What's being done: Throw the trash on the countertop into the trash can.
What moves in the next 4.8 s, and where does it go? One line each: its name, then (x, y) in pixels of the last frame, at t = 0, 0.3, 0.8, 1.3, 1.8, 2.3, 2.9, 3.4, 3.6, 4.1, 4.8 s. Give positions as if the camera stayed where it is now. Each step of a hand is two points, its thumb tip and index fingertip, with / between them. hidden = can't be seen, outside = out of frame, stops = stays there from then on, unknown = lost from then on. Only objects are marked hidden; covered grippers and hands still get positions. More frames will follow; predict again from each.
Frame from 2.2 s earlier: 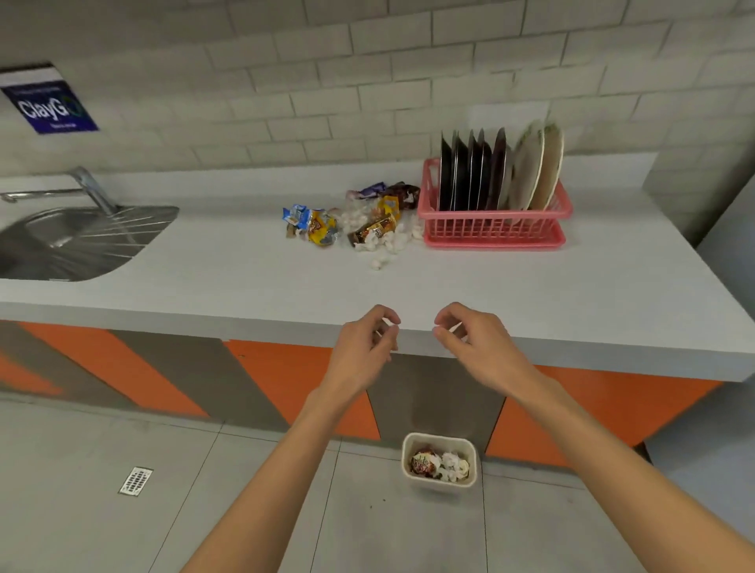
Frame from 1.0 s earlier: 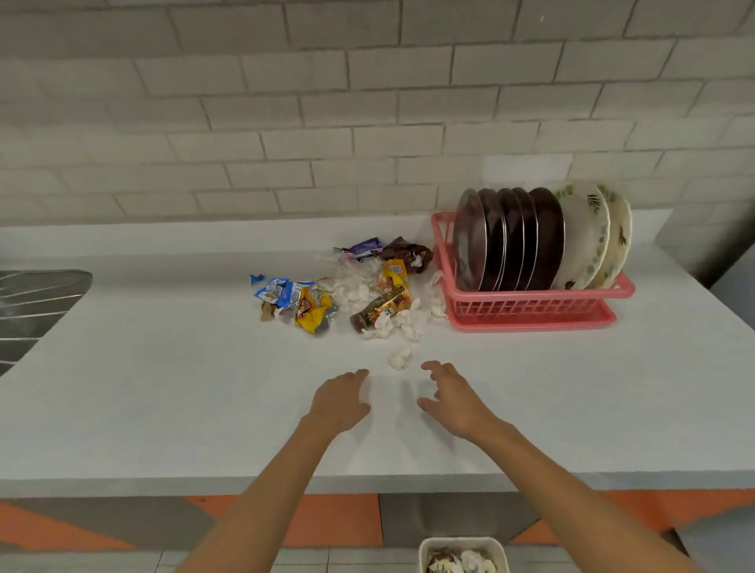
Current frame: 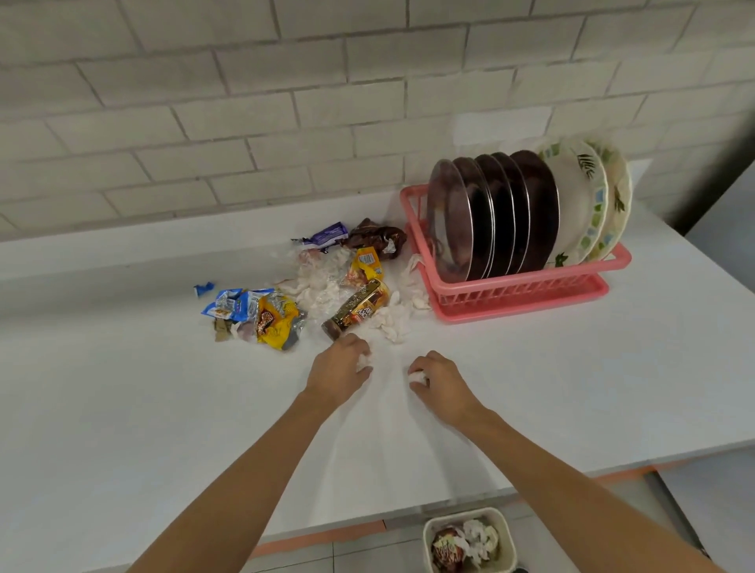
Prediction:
small white tissue wad: (418, 377) (415, 382) (434, 419) (556, 525) outside (521, 560) hidden hidden hidden hidden hidden
crumpled white tissue piece: (363, 360) (373, 382) (388, 419) (472, 517) outside (474, 542) hidden hidden hidden hidden hidden
left hand: (370, 365)/(368, 352) (369, 391)/(373, 370) (392, 429)/(391, 413) (494, 536)/(480, 519) outside (489, 550)/(486, 547) (483, 554)/(477, 544) outside outside outside outside
right hand: (417, 384)/(410, 376) (414, 388)/(405, 375) (435, 426)/(421, 419) (561, 540)/(542, 516) outside (531, 567)/(517, 560) outside/(512, 543) outside outside outside outside

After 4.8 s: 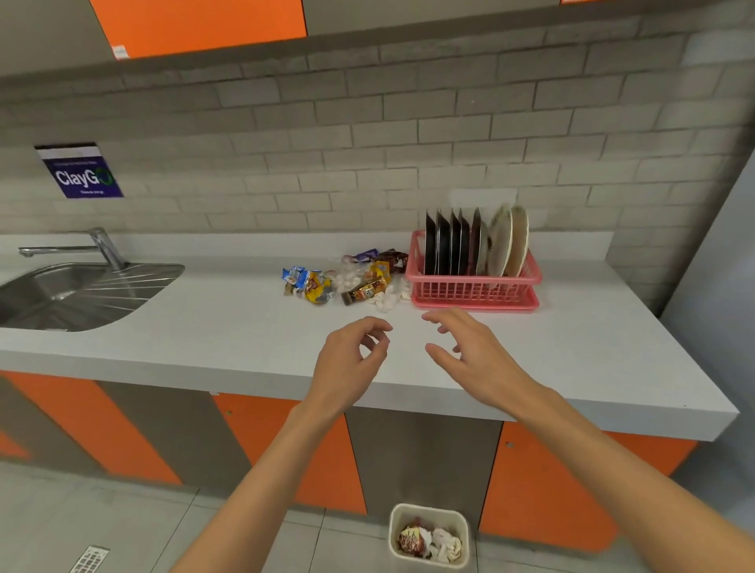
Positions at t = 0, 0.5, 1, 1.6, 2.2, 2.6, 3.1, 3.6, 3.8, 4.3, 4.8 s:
large crumpled white tissue: (385, 300) (385, 300) (385, 300) (393, 299) (378, 317) (374, 326) (394, 326) (398, 326) (407, 320) (426, 329) (429, 330)
small white tissue scrap: (405, 294) (405, 294) (405, 294) (405, 294) (405, 294) (405, 294) (405, 294) (405, 294) (405, 294) (403, 301) (394, 314)
left hand: (385, 338)/(393, 327) (364, 321)/(370, 304) (365, 321)/(372, 310) (381, 316)/(391, 307) (367, 304)/(372, 295) (364, 314)/(367, 311) (375, 327)/(375, 316) (394, 322)/(392, 322) (398, 326)/(403, 321) (400, 305)/(405, 295) (394, 316)/(398, 311)
right hand: (427, 341)/(421, 312) (410, 322)/(412, 300) (395, 311)/(405, 300) (398, 326)/(412, 315) (392, 317)/(399, 307) (366, 326)/(375, 310) (391, 318)/(393, 315) (392, 309)/(390, 320) (398, 310)/(396, 320) (420, 304)/(422, 316) (425, 318)/(422, 323)

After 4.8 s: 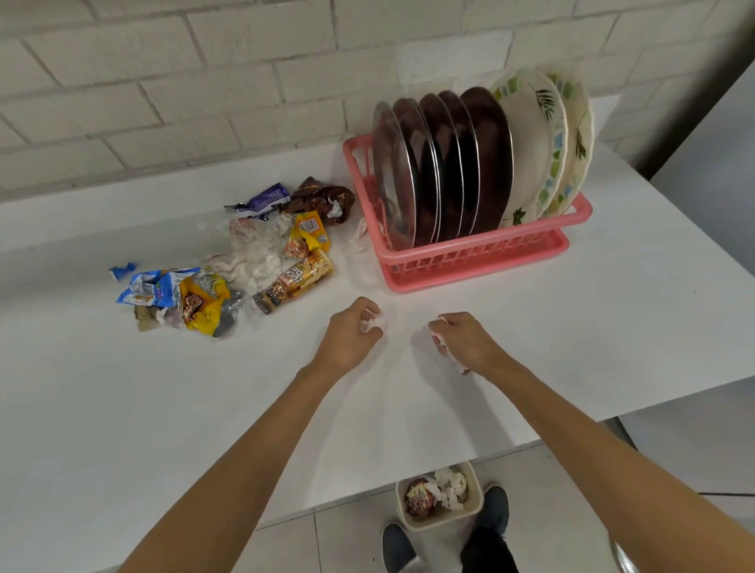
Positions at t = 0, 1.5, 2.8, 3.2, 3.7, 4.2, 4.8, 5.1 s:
large crumpled white tissue: (448, 347) outside (465, 513) (465, 513) (465, 513) (465, 513) hidden hidden
small white tissue scrap: (373, 323) outside hidden hidden hidden hidden hidden hidden
left hand: (377, 330)/(378, 318) outside (453, 519)/(446, 491) (479, 538)/(485, 539) outside outside (324, 447)/(330, 447) (223, 373)/(211, 331)
right hand: (435, 327)/(439, 345) outside (478, 510)/(471, 481) (503, 528)/(500, 533) (605, 569)/outside outside (419, 425)/(414, 437) (316, 379)/(308, 349)

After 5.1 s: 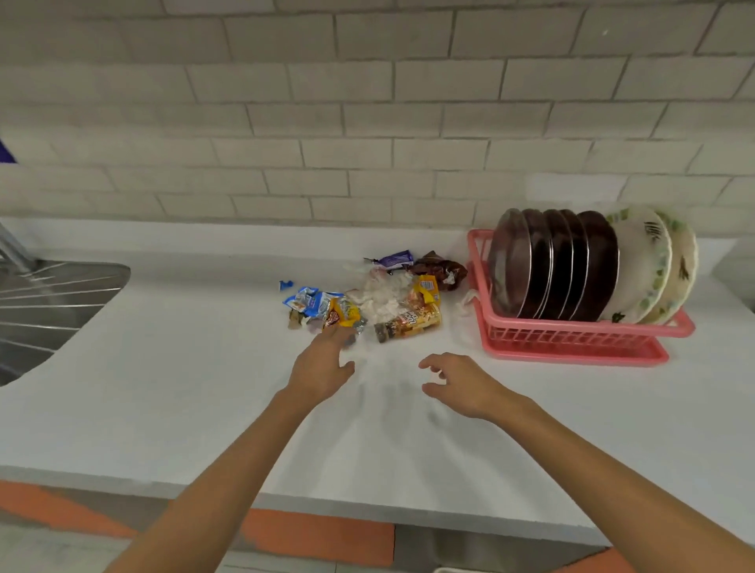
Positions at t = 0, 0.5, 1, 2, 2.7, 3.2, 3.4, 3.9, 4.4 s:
yellow snack wrapper: (342, 315) (346, 315) (335, 316) (406, 335) (390, 317) (408, 301) (407, 300) (427, 305) (420, 305)
blue snack wrapper: (311, 302) (311, 302) (311, 302) (311, 302) (311, 302) (311, 302) (316, 298) (317, 282) (319, 293)
left hand: (353, 361)/(353, 329) (335, 349)/(342, 324) (335, 339)/(334, 323) (399, 345)/(390, 327) (386, 340)/(393, 338) (308, 297)/(308, 293) (311, 311)/(303, 289) (311, 292)/(305, 286) (308, 291)/(317, 272)
right hand: (423, 383)/(418, 362) (410, 378)/(421, 361) (400, 366)/(405, 343) (396, 322)/(393, 317) (366, 315)/(368, 319) (392, 294)/(419, 315) (387, 294)/(419, 308) (415, 300)/(434, 312) (407, 309)/(424, 314)

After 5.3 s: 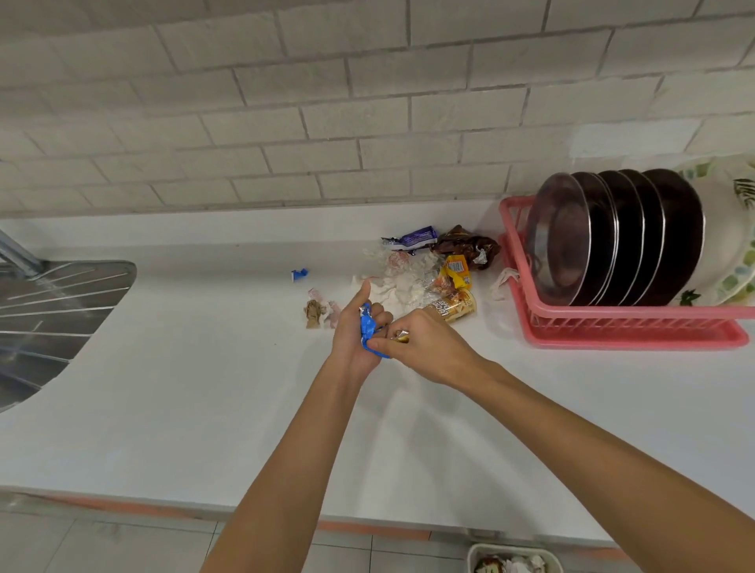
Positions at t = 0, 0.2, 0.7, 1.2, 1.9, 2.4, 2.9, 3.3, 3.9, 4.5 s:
yellow snack wrapper: (401, 337) (412, 334) (473, 396) outside outside outside outside outside (512, 569) outside
blue snack wrapper: (370, 330) (385, 335) (459, 403) outside outside outside outside outside (487, 565) outside
left hand: (372, 284)/(370, 314) (381, 295)/(392, 300) (443, 335)/(453, 375) (668, 547)/outside outside outside outside outside/(503, 545) outside outside
right hand: (369, 340)/(388, 358) (386, 332)/(399, 355) (450, 396)/(463, 429) outside outside outside outside outside/(537, 567) outside outside

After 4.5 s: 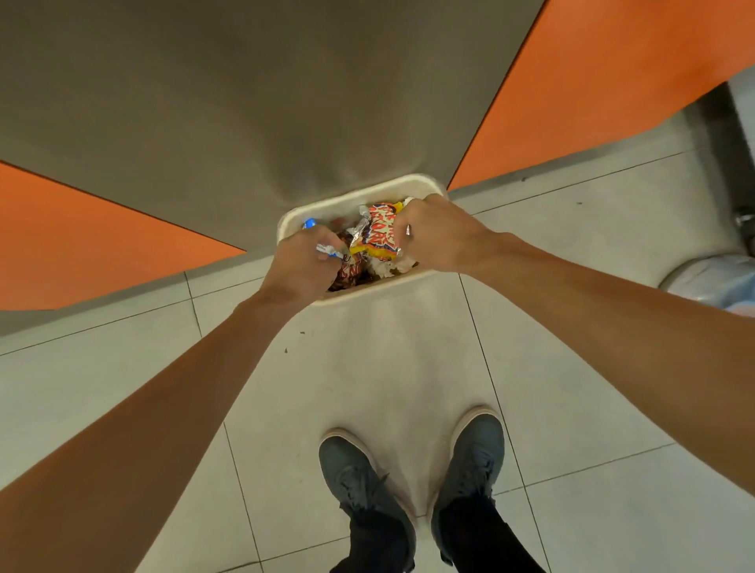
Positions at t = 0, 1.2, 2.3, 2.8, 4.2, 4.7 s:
blue snack wrapper: (321, 240) (333, 251) stops

